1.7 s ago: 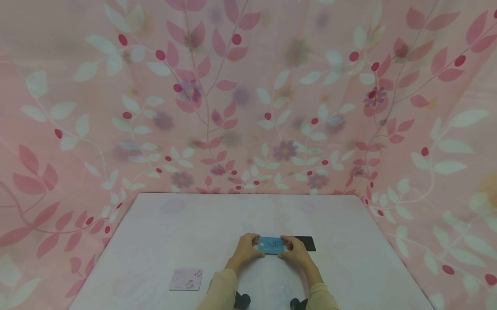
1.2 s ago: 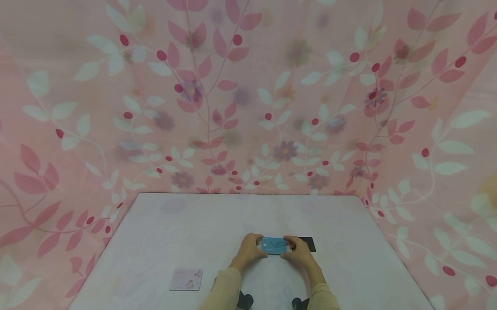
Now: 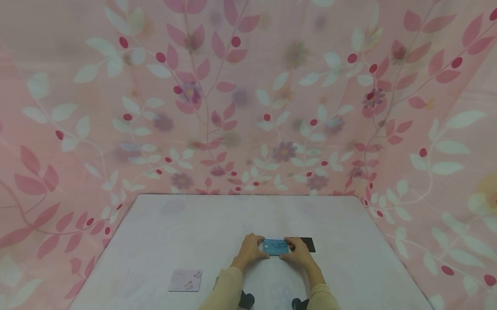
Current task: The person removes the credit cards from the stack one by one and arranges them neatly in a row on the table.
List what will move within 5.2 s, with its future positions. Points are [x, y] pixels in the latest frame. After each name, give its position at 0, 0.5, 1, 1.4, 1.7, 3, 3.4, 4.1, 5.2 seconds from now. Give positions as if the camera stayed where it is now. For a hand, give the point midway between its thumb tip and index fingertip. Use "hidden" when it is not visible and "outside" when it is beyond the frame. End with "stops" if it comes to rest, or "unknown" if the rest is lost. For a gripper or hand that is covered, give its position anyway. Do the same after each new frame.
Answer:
right hand: [281, 250] [281, 249] [282, 250] [281, 250] [282, 249] [283, 248] [284, 247] [284, 245] [289, 243]

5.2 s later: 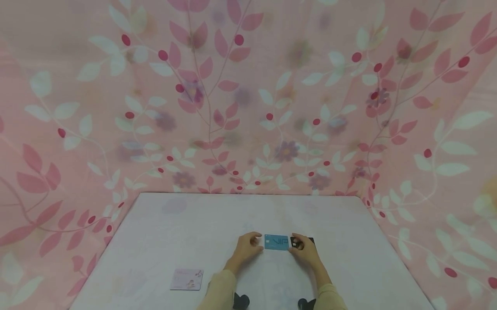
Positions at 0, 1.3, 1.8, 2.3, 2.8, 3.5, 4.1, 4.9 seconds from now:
pale pink patterned card: [187, 279] [187, 279] [187, 279] [187, 279] [186, 279] [185, 278] [186, 275] [192, 261]
left hand: [260, 244] [188, 257] [172, 269] [178, 277] [182, 282] [178, 281] [175, 281] [180, 266]
right hand: [291, 243] [250, 249] [220, 258] [200, 270] [191, 285] [192, 283] [191, 279] [200, 263]

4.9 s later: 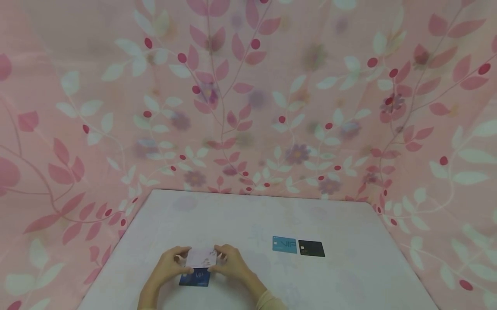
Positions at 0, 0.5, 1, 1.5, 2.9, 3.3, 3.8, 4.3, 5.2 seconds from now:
pale pink patterned card: [201, 257] [210, 246] [223, 236] [232, 231] [248, 236] [250, 238] [252, 239] [255, 241] [256, 241]
left hand: [190, 262] [198, 250] [210, 239] [220, 233] [239, 238] [241, 240] [242, 241] [245, 243] [247, 244]
right hand: [209, 260] [218, 247] [230, 237] [240, 233] [256, 238] [258, 240] [259, 243] stops

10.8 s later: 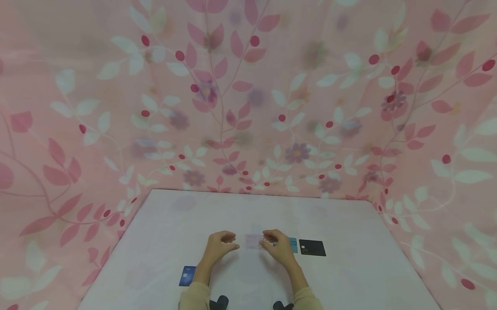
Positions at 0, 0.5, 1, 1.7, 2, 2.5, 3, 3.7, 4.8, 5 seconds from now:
left hand: [235, 242] [232, 248] [230, 257] [221, 267] [214, 271] [204, 277] [188, 278] [181, 273] [185, 278] [185, 278]
right hand: [260, 239] [254, 245] [246, 256] [237, 271] [232, 275] [221, 281] [210, 280] [202, 277] stops

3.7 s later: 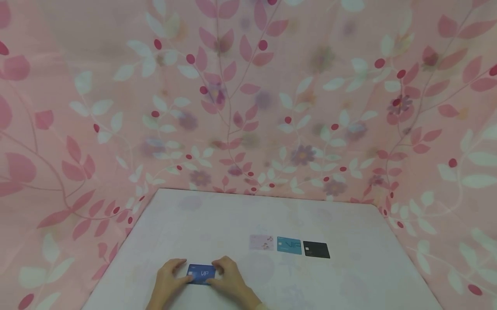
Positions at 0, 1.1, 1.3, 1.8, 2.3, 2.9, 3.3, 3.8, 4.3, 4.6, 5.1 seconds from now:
dark blue VIP card: [201, 274] [202, 274] [201, 274] [199, 272] [198, 269] [200, 255] [202, 246] [208, 236] [213, 233] [216, 234] [218, 236]
left hand: [186, 271] [190, 276] [190, 276] [188, 277] [185, 274] [186, 261] [188, 252] [195, 240] [200, 236] [204, 238] [206, 240]
right hand: [207, 275] [207, 278] [206, 276] [204, 275] [204, 272] [205, 259] [209, 251] [214, 240] [219, 237] [222, 238] [223, 239]

